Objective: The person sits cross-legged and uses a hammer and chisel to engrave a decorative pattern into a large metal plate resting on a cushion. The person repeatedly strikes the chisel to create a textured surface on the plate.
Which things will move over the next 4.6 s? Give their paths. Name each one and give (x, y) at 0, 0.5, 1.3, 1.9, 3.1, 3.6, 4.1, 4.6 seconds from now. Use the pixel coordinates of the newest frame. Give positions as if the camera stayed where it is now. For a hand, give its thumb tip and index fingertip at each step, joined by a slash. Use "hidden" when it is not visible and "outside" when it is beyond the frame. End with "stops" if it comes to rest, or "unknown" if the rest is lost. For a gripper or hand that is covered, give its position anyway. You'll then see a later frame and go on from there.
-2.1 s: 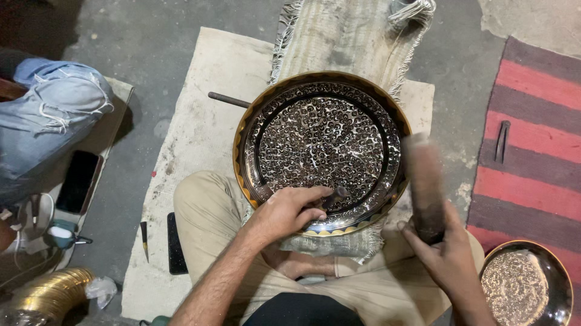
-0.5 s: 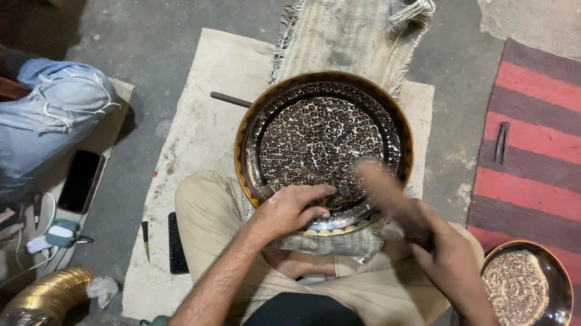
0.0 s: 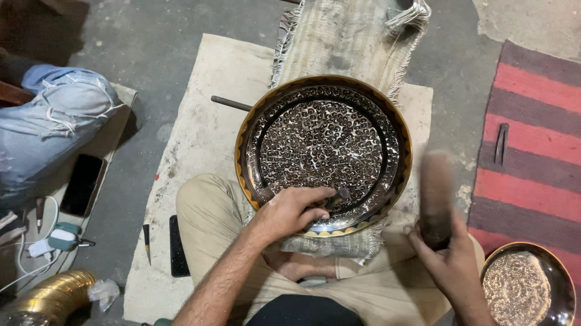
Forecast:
wooden mallet stick: (436, 199) (420, 197) (452, 190) (380, 199) (408, 203) (413, 201) (382, 209) (409, 187)
small metal chisel: (339, 196) (330, 193) (336, 199) (331, 198) (337, 198) (337, 198) (335, 202) (316, 190)
left hand: (329, 217)/(335, 192) (328, 210)/(331, 186) (331, 217)/(335, 192) (330, 215)/(334, 192) (327, 216)/(335, 191) (327, 215)/(334, 190) (325, 217)/(333, 195) (315, 206)/(319, 181)
right hand: (410, 234)/(428, 209) (417, 236)/(440, 202) (412, 224)/(434, 200) (412, 237)/(415, 199) (415, 241)/(432, 202) (406, 237)/(426, 200) (407, 248)/(410, 211) (390, 221)/(409, 194)

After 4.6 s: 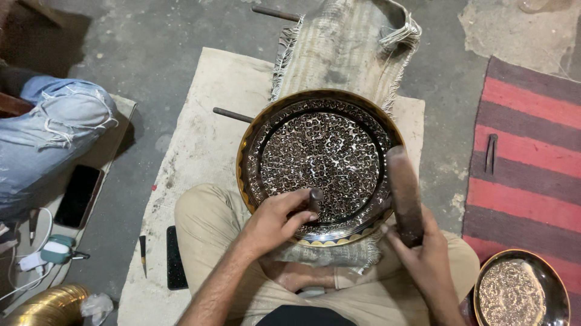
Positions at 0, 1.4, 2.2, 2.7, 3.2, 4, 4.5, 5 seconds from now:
wooden mallet stick: (405, 196) (361, 207) (405, 210) (388, 235) (375, 224) (367, 216) (370, 220) (392, 223)
small metal chisel: (314, 200) (323, 207) (334, 209) (329, 208) (329, 208) (325, 209) (324, 210) (330, 211)
left hand: (313, 215)/(316, 191) (324, 225)/(328, 207) (324, 224)/(332, 199) (323, 222)/(330, 198) (321, 225)/(328, 199) stops
right hand: (387, 230)/(404, 203) (386, 243)/(396, 209) (390, 250)/(404, 221) (406, 274)/(419, 239) (380, 270)/(395, 231) (391, 253)/(396, 219) (393, 257)/(400, 225) (387, 263)/(403, 233)

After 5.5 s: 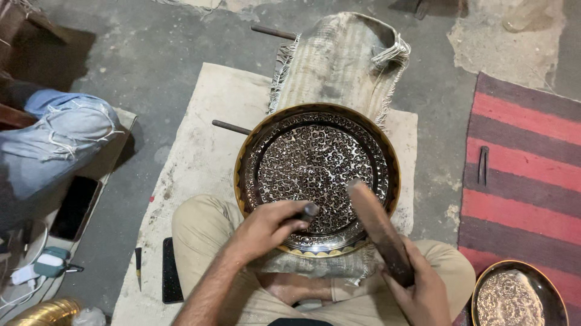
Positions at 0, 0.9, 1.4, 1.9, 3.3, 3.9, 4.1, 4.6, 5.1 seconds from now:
wooden mallet stick: (380, 232) (386, 203) (414, 186) (383, 218) (378, 223) (391, 232) (376, 229) (354, 221) (360, 222)
small metal chisel: (308, 214) (290, 205) (290, 209) (330, 215) (330, 218) (323, 217) (325, 219) (317, 222) (317, 221)
left hand: (302, 224)/(310, 204) (293, 227)/(290, 198) (295, 230)/(289, 201) (324, 235)/(327, 208) (322, 234)/(326, 209) (319, 236)/(322, 210) (320, 235)/(324, 211) (316, 236)/(318, 220) (316, 235)/(321, 214)
right hand: (381, 270)/(399, 237) (369, 237)/(394, 217) (388, 222)/(412, 202) (388, 257)/(408, 230) (399, 261)/(406, 225) (410, 274)/(422, 236) (400, 271)/(407, 232) (385, 255)/(389, 220) (391, 260)/(395, 223)

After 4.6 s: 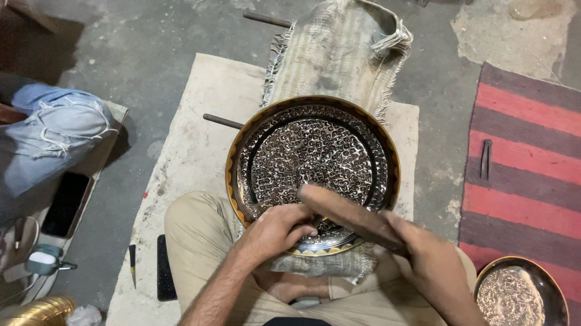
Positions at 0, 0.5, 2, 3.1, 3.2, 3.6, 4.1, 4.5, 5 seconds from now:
wooden mallet stick: (353, 217) (359, 218) (392, 248) (371, 230) (374, 228) (405, 221) (422, 228) (392, 236) (405, 248)
small metal chisel: (315, 219) (315, 218) (315, 214) (323, 218) (323, 218) (325, 218) (327, 220) (328, 221) (327, 226)
right hand: (385, 252)/(389, 216) (390, 257)/(395, 219) (401, 290)/(415, 251) (391, 268)/(401, 232) (389, 270)/(401, 229) (389, 261)/(408, 225) (397, 262)/(420, 229) (389, 278)/(410, 238) (392, 280)/(416, 247)

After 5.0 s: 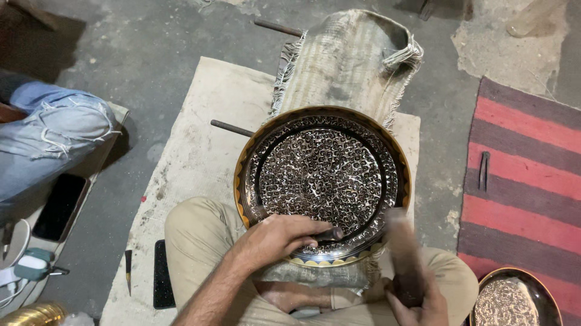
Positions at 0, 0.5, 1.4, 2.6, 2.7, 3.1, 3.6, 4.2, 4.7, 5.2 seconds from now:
wooden mallet stick: (405, 257) (376, 254) (440, 219) (385, 236) (387, 237) (430, 238) (425, 245) (376, 249) (395, 217) (364, 237)
small metal chisel: (330, 235) (324, 234) (332, 225) (333, 228) (333, 228) (334, 229) (334, 231) (330, 231) (277, 226) (255, 238)
left hand: (317, 244)/(330, 224) (316, 241)/(327, 225) (323, 244)/(328, 217) (321, 243)/(332, 220) (322, 243)/(333, 219) (323, 244)/(335, 219) (320, 244)/(332, 221) (319, 244)/(332, 226) (285, 240)/(290, 219) (266, 252)/(268, 232)
right hand: (391, 289)/(415, 256) (394, 297)/(406, 256) (394, 256)/(410, 241) (398, 276)/(409, 244) (396, 280)/(407, 246) (397, 268)/(412, 248) (399, 273)/(416, 248) (396, 288)/(404, 255) (378, 254)/(394, 236) (351, 278)/(362, 250)

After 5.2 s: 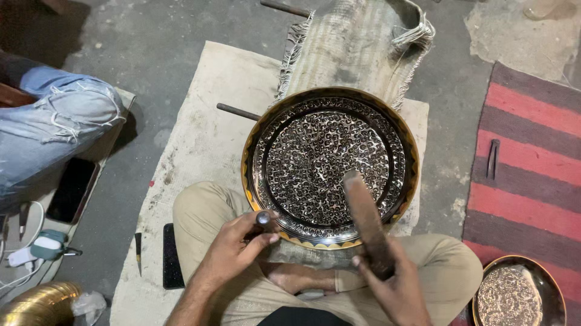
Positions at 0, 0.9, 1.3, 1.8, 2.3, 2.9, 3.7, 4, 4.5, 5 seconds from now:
wooden mallet stick: (369, 224) (391, 225) (396, 219) (385, 215) (393, 204) (421, 200) (390, 228) (422, 222) (403, 235) (398, 239)
small metal chisel: (261, 223) (323, 207) (345, 213) (341, 212) (345, 210) (345, 210) (345, 218) (347, 217) stops
left hand: (272, 237)/(274, 217) (321, 231)/(325, 202) (338, 234)/(344, 207) (335, 231)/(339, 203) (337, 229)/(340, 203) (336, 230)/(343, 202) (337, 233)/(346, 207) (338, 234)/(348, 210) (337, 237)/(348, 213) (333, 237)/(345, 217)
right hand: (355, 263)/(367, 236) (364, 278)/(381, 246) (398, 261)/(409, 232) (414, 250)/(416, 220) (413, 240)/(416, 211) (415, 240)/(424, 221) (417, 264)/(423, 231) (409, 266)/(423, 234) (411, 276)/(420, 243) (404, 279)/(417, 249)

